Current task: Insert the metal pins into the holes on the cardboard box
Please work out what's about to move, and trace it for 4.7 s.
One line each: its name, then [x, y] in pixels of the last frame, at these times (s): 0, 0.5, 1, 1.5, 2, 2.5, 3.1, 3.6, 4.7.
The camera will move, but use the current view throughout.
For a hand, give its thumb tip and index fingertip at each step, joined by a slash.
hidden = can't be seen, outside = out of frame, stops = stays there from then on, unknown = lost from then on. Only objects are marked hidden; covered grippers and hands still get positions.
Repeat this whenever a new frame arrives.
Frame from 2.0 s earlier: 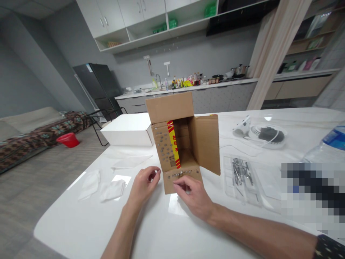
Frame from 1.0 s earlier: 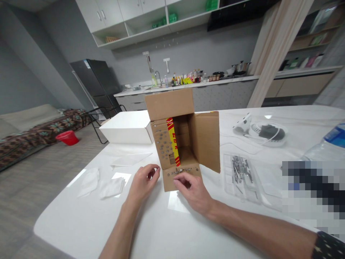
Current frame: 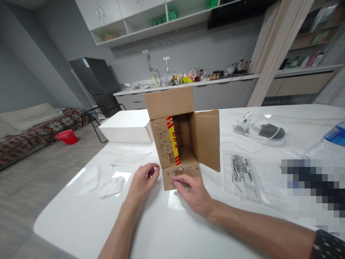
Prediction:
left hand: [158, 170]/[159, 170] [160, 170]/[162, 171] [170, 174]/[173, 171] [174, 175]/[177, 171] [172, 176]/[176, 168] [165, 171]/[168, 168] [165, 171]/[168, 169] [164, 171]/[168, 169] [167, 174]/[168, 174]
right hand: [175, 183]/[170, 180] [175, 184]/[170, 182] [176, 181]/[172, 180] [183, 176]/[180, 177] [174, 189]/[168, 184] [174, 189]/[169, 187] [177, 186]/[172, 184] [178, 177]/[175, 177] [181, 171]/[180, 170]

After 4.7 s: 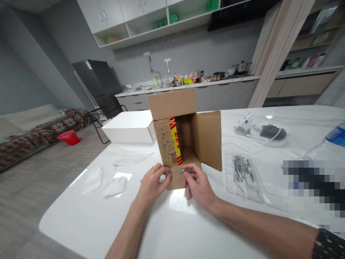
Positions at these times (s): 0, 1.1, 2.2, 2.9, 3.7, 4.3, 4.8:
right hand: [183, 171]/[182, 170] [175, 192]/[172, 195] [176, 190]/[171, 193] [186, 196]/[179, 195] [191, 197]/[183, 195] [190, 199]/[182, 198] [191, 198]/[184, 198]

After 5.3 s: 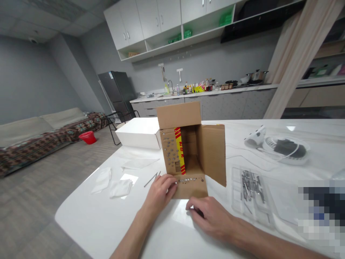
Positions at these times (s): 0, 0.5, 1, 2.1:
metal pin: hidden [176, 183] [180, 190] [184, 188]
left hand: [175, 184]/[177, 183] [173, 191]/[175, 191] [179, 206]/[181, 204] [181, 204]/[180, 201]
right hand: [193, 212]/[187, 212] [192, 209]/[186, 209] [195, 206]/[189, 205] [211, 221]/[207, 222]

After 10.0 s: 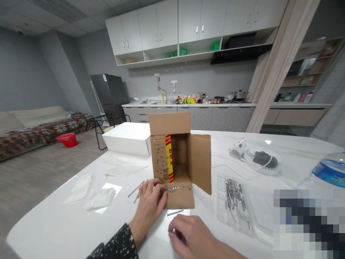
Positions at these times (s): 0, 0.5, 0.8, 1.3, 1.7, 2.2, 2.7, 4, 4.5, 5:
metal pin: hidden [164, 192] [168, 199] [174, 209] stops
left hand: [164, 191]/[165, 191] [160, 196]/[162, 197] [161, 204]/[164, 206] [163, 205]/[166, 209] [165, 206]/[169, 209] [166, 209]/[169, 214] [166, 196]/[167, 197] [180, 167]/[179, 168] [177, 141]/[174, 142] [160, 191]/[163, 192]
right hand: [175, 235]/[171, 237] [175, 234]/[169, 236] [175, 233]/[170, 235] [176, 231]/[173, 234] [184, 218]/[184, 222] [183, 220]/[181, 223] [184, 222]/[180, 223] [119, 245]/[91, 229] unknown

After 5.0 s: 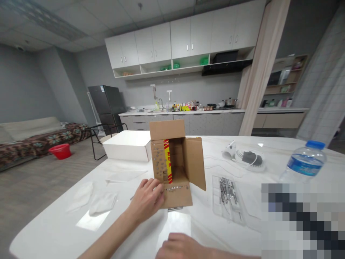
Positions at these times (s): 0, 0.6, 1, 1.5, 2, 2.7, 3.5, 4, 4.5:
metal pin: hidden hidden hidden hidden [170, 189] [174, 196] [175, 208] stops
left hand: [161, 190]/[163, 190] [163, 190]/[165, 189] [166, 192]/[168, 189] [167, 191]/[168, 190] [166, 190]/[165, 193] [169, 197]/[170, 202] [170, 205]/[171, 209] [171, 204]/[171, 207] [167, 193]/[171, 194]
right hand: outside [182, 219]/[180, 221] [181, 221]/[180, 223] [181, 220]/[181, 222] [181, 221]/[182, 222] [182, 222]/[182, 223] [182, 219]/[179, 220] stops

